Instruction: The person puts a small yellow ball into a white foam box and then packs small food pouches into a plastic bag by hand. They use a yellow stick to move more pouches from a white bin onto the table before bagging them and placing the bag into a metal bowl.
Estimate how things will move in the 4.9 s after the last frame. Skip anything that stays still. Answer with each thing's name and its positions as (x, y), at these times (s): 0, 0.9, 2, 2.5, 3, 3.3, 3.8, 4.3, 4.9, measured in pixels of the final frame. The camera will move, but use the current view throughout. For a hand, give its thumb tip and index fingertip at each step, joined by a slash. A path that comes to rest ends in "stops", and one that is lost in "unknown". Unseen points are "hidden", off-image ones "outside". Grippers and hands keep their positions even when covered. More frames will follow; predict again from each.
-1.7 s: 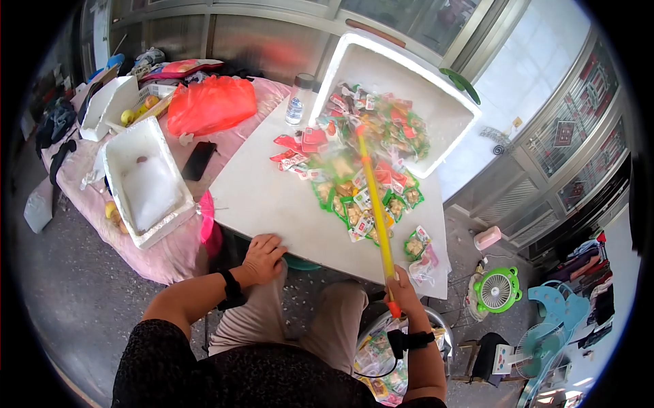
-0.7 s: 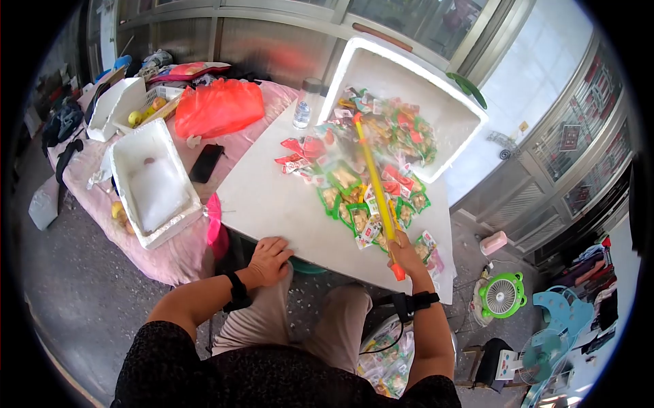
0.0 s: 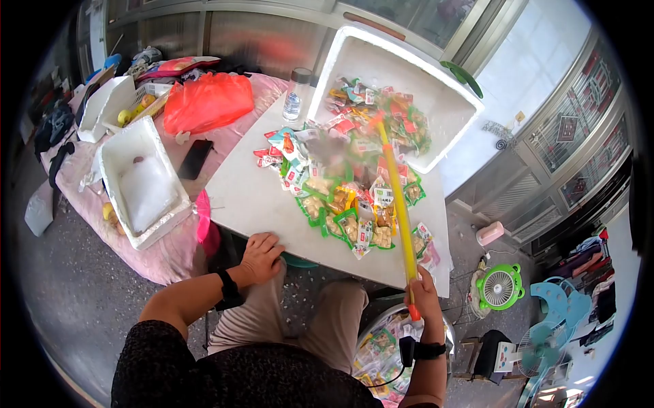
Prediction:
yellow stick with orange ends: (400, 209) (404, 183) (411, 183) (386, 166) (387, 240) (403, 199) (371, 213) (389, 222) (423, 157)
right hand: (412, 282)/(415, 267) (411, 239)/(414, 229) (416, 238)/(418, 230) (390, 205)/(393, 201) (397, 310)/(400, 296) (409, 261)/(412, 248) (387, 280)/(391, 267) (395, 302)/(402, 288) (421, 185)/(422, 183)

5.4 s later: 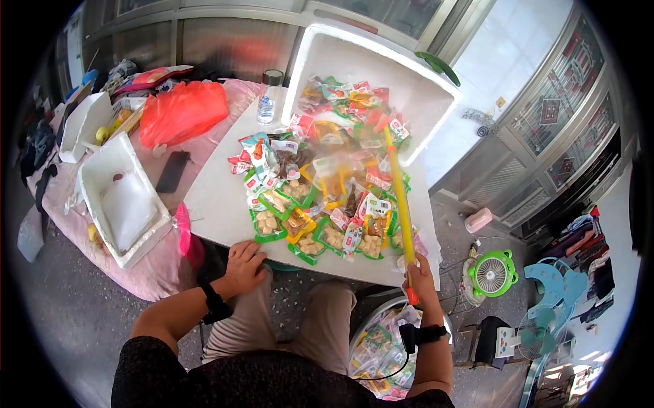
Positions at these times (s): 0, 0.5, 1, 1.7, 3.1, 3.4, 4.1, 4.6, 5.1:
yellow stick with orange ends: (402, 204) (399, 151) (391, 202) (405, 178) (368, 228) (315, 219) (237, 204) (214, 167) (220, 156)
left hand: (261, 271)/(265, 256) (261, 270)/(264, 255) (260, 272)/(264, 256) (260, 272)/(264, 256) (262, 273)/(265, 256) (282, 300)/(284, 282) (259, 243)/(260, 242) (222, 185)/(211, 183) (214, 184)/(208, 173)
right hand: (410, 266)/(413, 254) (399, 175)/(403, 175) (397, 258)/(399, 247) (410, 221)/(415, 212) (369, 298)/(378, 284) (332, 299)/(334, 282) (286, 268)/(286, 251) (357, 273)/(365, 264) (348, 268)/(358, 257)

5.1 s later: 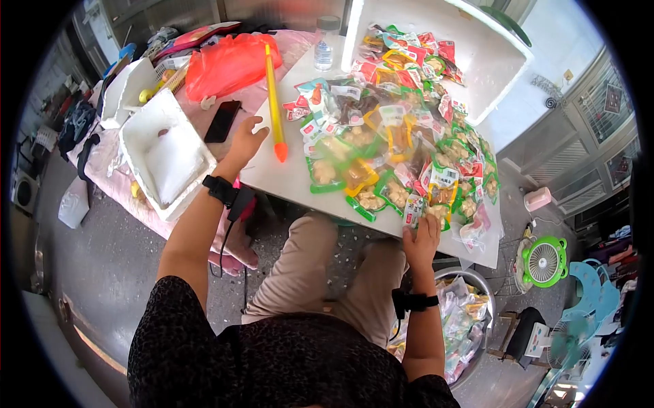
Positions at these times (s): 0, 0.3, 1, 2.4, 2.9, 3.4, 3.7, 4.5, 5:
clear plastic zip bag: hidden hidden (173, 164) (288, 233) (284, 235) (257, 153) (272, 167) (273, 171) (275, 184)
clear plastic zip bag: hidden hidden hidden (301, 238) (318, 245) (424, 133) (423, 152) stops
green food pouch: (428, 214) (428, 214) (428, 214) (428, 214) (428, 214) (428, 214) (428, 214) (424, 226) (356, 216)
left hand: (266, 130)/(259, 119) (193, 165)/(185, 153) (183, 180)/(179, 180) (321, 259)/(318, 259) (279, 209)/(272, 212) (287, 171)/(281, 170) (309, 189)/(306, 184) (308, 199)/(306, 197) (317, 205)/(314, 204)
right hand: (408, 230)/(421, 219) (405, 232)/(418, 222) (413, 231)/(425, 223) (329, 247)/(323, 243) (335, 246)/(330, 242) (451, 163)/(452, 163) (460, 170)/(467, 173) (411, 245)/(414, 229) (373, 213)/(373, 199)

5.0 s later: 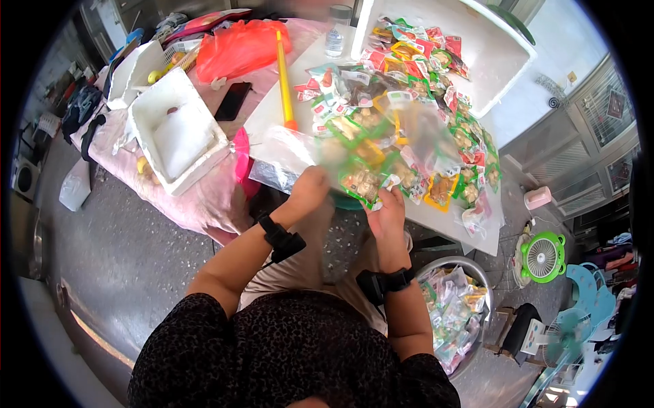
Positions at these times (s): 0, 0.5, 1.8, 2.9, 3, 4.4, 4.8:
clear plastic zip bag: (285, 158) (286, 147) (287, 152) (314, 147) (316, 145) (306, 140) (308, 144)
green food pouch: (366, 187) (351, 180) (324, 161) (323, 157) (322, 155) (300, 134) (299, 141)
left hand: (325, 180)/(323, 179) (323, 178)/(325, 173) (317, 184)/(320, 179) (286, 115)/(286, 113) (290, 107)/(290, 103) (304, 171)/(305, 165) (307, 176)/(306, 172)
right hand: (380, 188)/(381, 175) (364, 180)/(362, 166) (322, 180)/(319, 165) (335, 169)/(337, 155) (333, 168)/(333, 154) (316, 150)/(315, 144) (361, 190)/(372, 173)

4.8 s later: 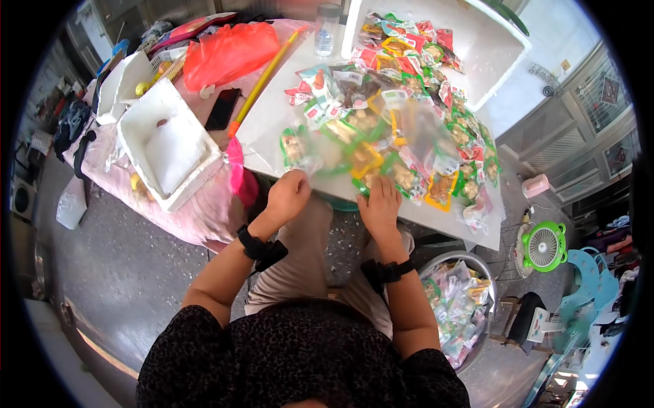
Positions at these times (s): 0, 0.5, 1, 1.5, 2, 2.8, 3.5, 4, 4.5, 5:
clear plastic zip bag: (304, 151) (303, 157) (303, 157) (303, 157) (309, 157) (307, 154) (292, 157) (299, 164) (302, 157) (336, 224)
green food pouch: (294, 149) (297, 151) (297, 151) (297, 151) (297, 151) (298, 151) (278, 160) (273, 157) (265, 178) hidden
green food pouch: (372, 183) (369, 184) (358, 195) (356, 201) (371, 217) (327, 165) (298, 151) (289, 154) (297, 185) hidden
left hand: (305, 185)/(303, 180) (349, 216)/(347, 207) (358, 196)/(364, 194) (336, 188)/(343, 183) (326, 202)/(320, 189) (325, 186)/(324, 184) (309, 194)/(312, 187) (286, 182)/(294, 169) (278, 136)/(288, 136) (331, 226)/(339, 223)
right hand: (361, 195)/(372, 178) (360, 209)/(370, 189) (367, 212)/(370, 198) (376, 219)/(387, 198) (388, 221)/(389, 218) (339, 171)/(335, 161) (304, 162)/(300, 161) (341, 182)/(337, 178) (364, 183)/(367, 167) (388, 255)/(387, 236)

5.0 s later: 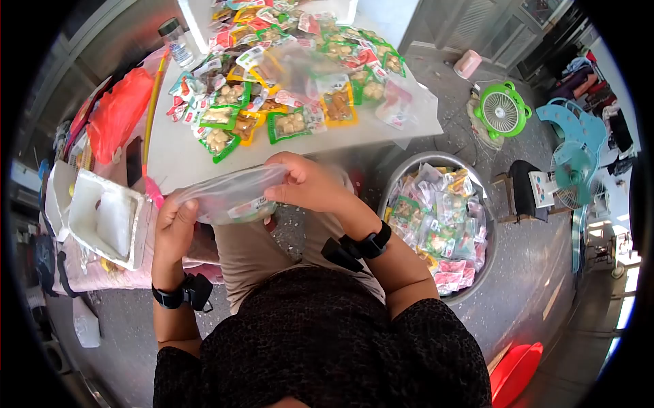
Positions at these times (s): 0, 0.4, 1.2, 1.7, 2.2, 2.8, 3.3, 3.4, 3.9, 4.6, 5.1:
clear plastic zip bag: (233, 196) (300, 225) (464, 194) hidden hidden hidden hidden hidden hidden hidden hidden
clear plastic zip bag: hidden hidden hidden hidden hidden (103, 223) (198, 201) (200, 201) (201, 203) (129, 177) (167, 171)
green food pouch: (218, 141) (218, 141) (218, 141) (218, 141) (218, 141) (218, 141) (218, 141) (218, 141) (218, 141) (219, 144) (213, 157)
left hand: (191, 200)/(205, 193) (264, 214)/(271, 211) (240, 203)/(244, 201) (202, 204)/(204, 200) (110, 231)/(101, 227) (110, 223)/(114, 225) (215, 215)/(217, 215) (216, 216)/(219, 217) (225, 226)/(219, 214) (163, 187)/(159, 179) (194, 170)/(192, 167)
right hand: (269, 195)/(264, 178) (333, 224)/(329, 217) (474, 191)/(475, 192) (384, 175)/(383, 172) (316, 189)/(314, 180) (315, 188)/(312, 181) (220, 210)/(219, 208) (220, 209)/(220, 210) (223, 212)/(223, 214) (215, 168)/(207, 148) (213, 191)/(210, 182)

